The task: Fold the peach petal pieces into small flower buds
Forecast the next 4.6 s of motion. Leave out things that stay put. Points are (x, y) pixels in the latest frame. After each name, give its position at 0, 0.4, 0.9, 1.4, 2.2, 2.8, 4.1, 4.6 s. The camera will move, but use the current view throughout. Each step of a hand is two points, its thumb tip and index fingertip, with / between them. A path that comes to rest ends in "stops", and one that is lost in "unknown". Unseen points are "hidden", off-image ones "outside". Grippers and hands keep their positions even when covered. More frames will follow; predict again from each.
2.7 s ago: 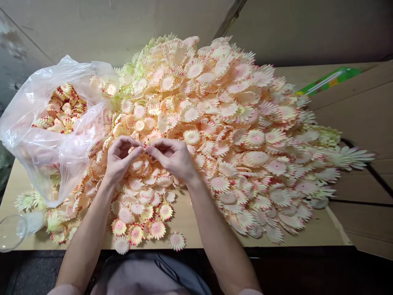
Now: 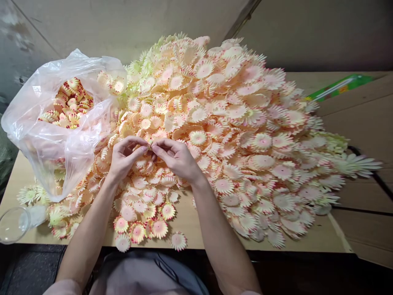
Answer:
small stack of peach petal pieces: (150, 148) (146, 144) (148, 148) (148, 147) (150, 148) (149, 149) (144, 142) (144, 144)
left hand: (148, 149)/(145, 145) (142, 146)/(134, 143) (148, 149)/(141, 146) (148, 150)/(141, 146) (149, 152)/(143, 148) (148, 151)/(142, 148) (144, 145)/(132, 142) (141, 145)/(129, 143)
right hand: (152, 149)/(150, 151) (155, 145)/(153, 152) (148, 154)/(152, 152) (150, 153)/(151, 153) (148, 160)/(154, 154) (149, 155)/(151, 154) (147, 149)/(153, 155) (147, 149)/(149, 153)

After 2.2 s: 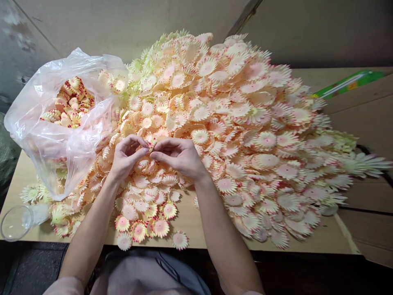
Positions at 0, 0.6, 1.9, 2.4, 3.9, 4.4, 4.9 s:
small stack of peach petal pieces: (151, 147) (151, 148) (145, 141) (145, 143) (143, 139) (152, 142) (151, 146)
left hand: (150, 151)/(144, 147) (149, 150)/(143, 147) (145, 144)/(133, 141) (142, 144)/(130, 143) (143, 141)/(132, 139) (150, 144)/(144, 143) (152, 145)/(144, 142)
right hand: (150, 159)/(155, 153) (150, 154)/(152, 153) (148, 148)/(154, 154) (148, 148)/(150, 153) (144, 144)/(148, 146) (151, 148)/(153, 151) (152, 149)/(154, 151)

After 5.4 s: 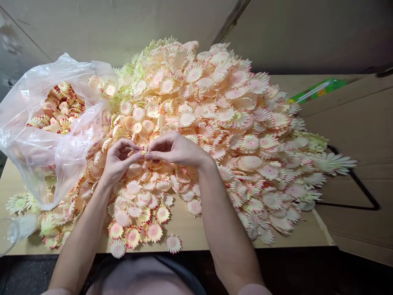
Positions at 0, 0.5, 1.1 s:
small stack of peach petal pieces: (144, 152) (136, 147) (144, 154)
left hand: (141, 157)/(134, 150) (132, 150)/(117, 152) (138, 152)/(143, 155)
right hand: (144, 159)/(147, 161) (166, 143)/(165, 146) (170, 155)/(169, 163)

